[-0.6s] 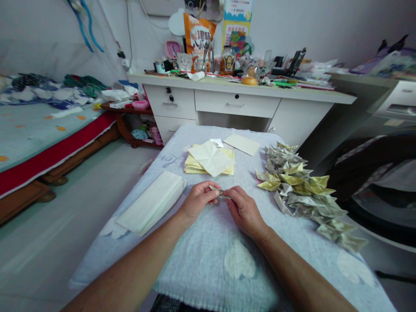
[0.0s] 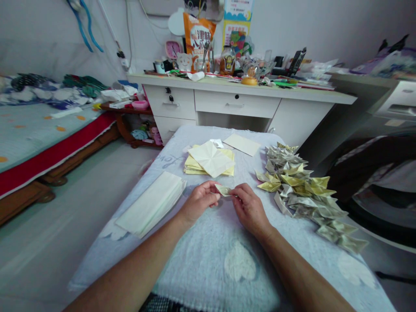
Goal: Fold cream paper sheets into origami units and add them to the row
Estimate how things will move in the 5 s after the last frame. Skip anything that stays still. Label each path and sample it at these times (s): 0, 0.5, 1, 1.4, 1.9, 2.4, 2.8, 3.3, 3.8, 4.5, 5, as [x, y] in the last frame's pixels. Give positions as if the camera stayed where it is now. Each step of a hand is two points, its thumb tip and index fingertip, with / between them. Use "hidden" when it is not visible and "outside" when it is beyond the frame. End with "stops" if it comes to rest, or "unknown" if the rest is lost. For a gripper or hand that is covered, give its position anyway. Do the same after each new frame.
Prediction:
folded cream origami unit: [224, 190] [278, 184] [280, 180] hidden hidden hidden hidden hidden hidden hidden hidden
creased cream paper sheet: [211, 159] [211, 159] [211, 159] [211, 159] [210, 157] [209, 157] [210, 157] [212, 157] [227, 182] [225, 186] [228, 208]
left hand: [221, 196]/[222, 188] [221, 197]/[223, 190] [217, 192]/[214, 176] [219, 191]/[212, 172] [217, 191]/[210, 171] [217, 192]/[210, 171] [217, 191]/[211, 172] [220, 194]/[204, 166] [210, 193]/[216, 175] [211, 218]/[232, 197] [220, 222]/[225, 220]
right hand: [234, 198]/[228, 195] [271, 177]/[269, 177] [275, 177]/[276, 175] [245, 185]/[242, 182] [222, 182]/[217, 173] [220, 177]/[216, 172] [220, 174]/[217, 174] [225, 168]/[224, 170] [241, 206]/[236, 209] [229, 204]/[225, 210] [220, 178]/[224, 167]

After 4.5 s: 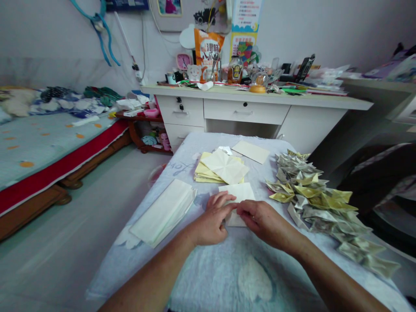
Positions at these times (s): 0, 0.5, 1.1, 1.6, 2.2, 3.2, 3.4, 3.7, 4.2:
creased cream paper sheet: [238, 198] [242, 220] [240, 218] [241, 215] [239, 216] [239, 216] [239, 215] [240, 216] [243, 216]
left hand: [222, 228]/[244, 208] [232, 233]/[237, 232] [233, 226]/[233, 228] [230, 219]/[232, 210] [227, 218]/[230, 212] [225, 212]/[229, 207] [225, 213]/[230, 207] [225, 212]/[232, 208] [235, 221]/[240, 213]
right hand: [241, 215]/[237, 222] [230, 187]/[234, 175] [252, 191]/[250, 196] [250, 219]/[248, 216] [252, 217]/[255, 200] [253, 214]/[257, 206] [254, 215]/[257, 206] [254, 215]/[257, 206] [254, 216]/[255, 210]

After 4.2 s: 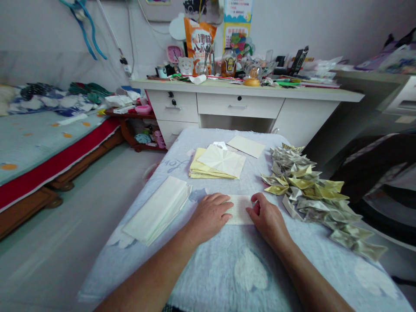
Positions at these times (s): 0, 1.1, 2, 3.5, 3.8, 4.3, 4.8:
creased cream paper sheet: [239, 210] [229, 210] [230, 210] [228, 202] stops
left hand: [231, 216]/[236, 207] [213, 224]/[225, 200] [212, 226]/[222, 190] [212, 210]/[226, 204] [218, 206]/[229, 203] [216, 204]/[223, 202] [218, 213]/[224, 215]
right hand: [250, 209]/[251, 203] [232, 219]/[240, 200] [248, 230]/[235, 203] [239, 224]/[232, 225] [238, 228]/[232, 229] [235, 232]/[233, 228] [235, 219]/[236, 220]

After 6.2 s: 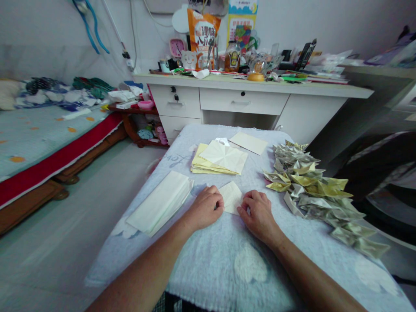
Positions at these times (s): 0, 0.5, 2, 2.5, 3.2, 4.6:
creased cream paper sheet: [231, 197] [231, 197] [234, 198] [232, 198] [229, 200] [239, 196]
left hand: [221, 207]/[223, 210] [221, 208]/[225, 207] [221, 209]/[232, 206] [222, 205]/[227, 184] [223, 192]/[226, 179] [228, 210]/[238, 208]
right hand: [240, 207]/[242, 212] [240, 208]/[243, 213] [244, 212]/[240, 188] [254, 214]/[245, 187] [239, 212]/[242, 192] [247, 197]/[253, 179]

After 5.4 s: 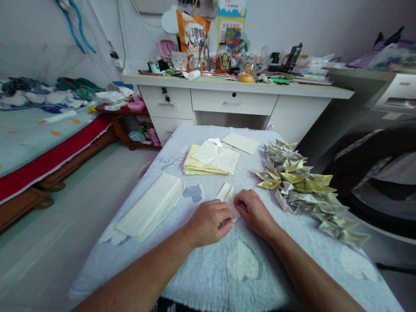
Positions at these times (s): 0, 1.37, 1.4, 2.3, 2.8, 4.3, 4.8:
left hand: [233, 224]/[232, 224] [225, 205]/[221, 211] [225, 205]/[221, 210] [223, 204]/[221, 211] [223, 204]/[221, 210] [214, 216]/[219, 207] [220, 215]/[220, 212]
right hand: [238, 205]/[235, 205] [235, 208]/[233, 208] [235, 208]/[233, 208] [233, 210]/[229, 204] [231, 211]/[229, 204] [240, 205]/[230, 203] [244, 205]/[227, 191]

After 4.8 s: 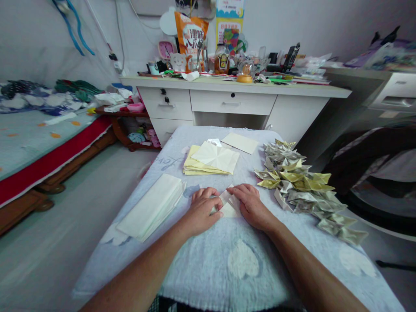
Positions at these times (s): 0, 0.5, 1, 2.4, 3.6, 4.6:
left hand: [221, 215]/[220, 211] [218, 204]/[219, 197] [221, 211]/[221, 206] [226, 220]/[224, 213] [227, 221]/[224, 211] [227, 214]/[224, 211]
right hand: [244, 204]/[227, 190] [234, 207]/[233, 209] [232, 204]/[232, 208] [234, 205]/[234, 206] [232, 209]/[230, 205] [232, 204]/[234, 204]

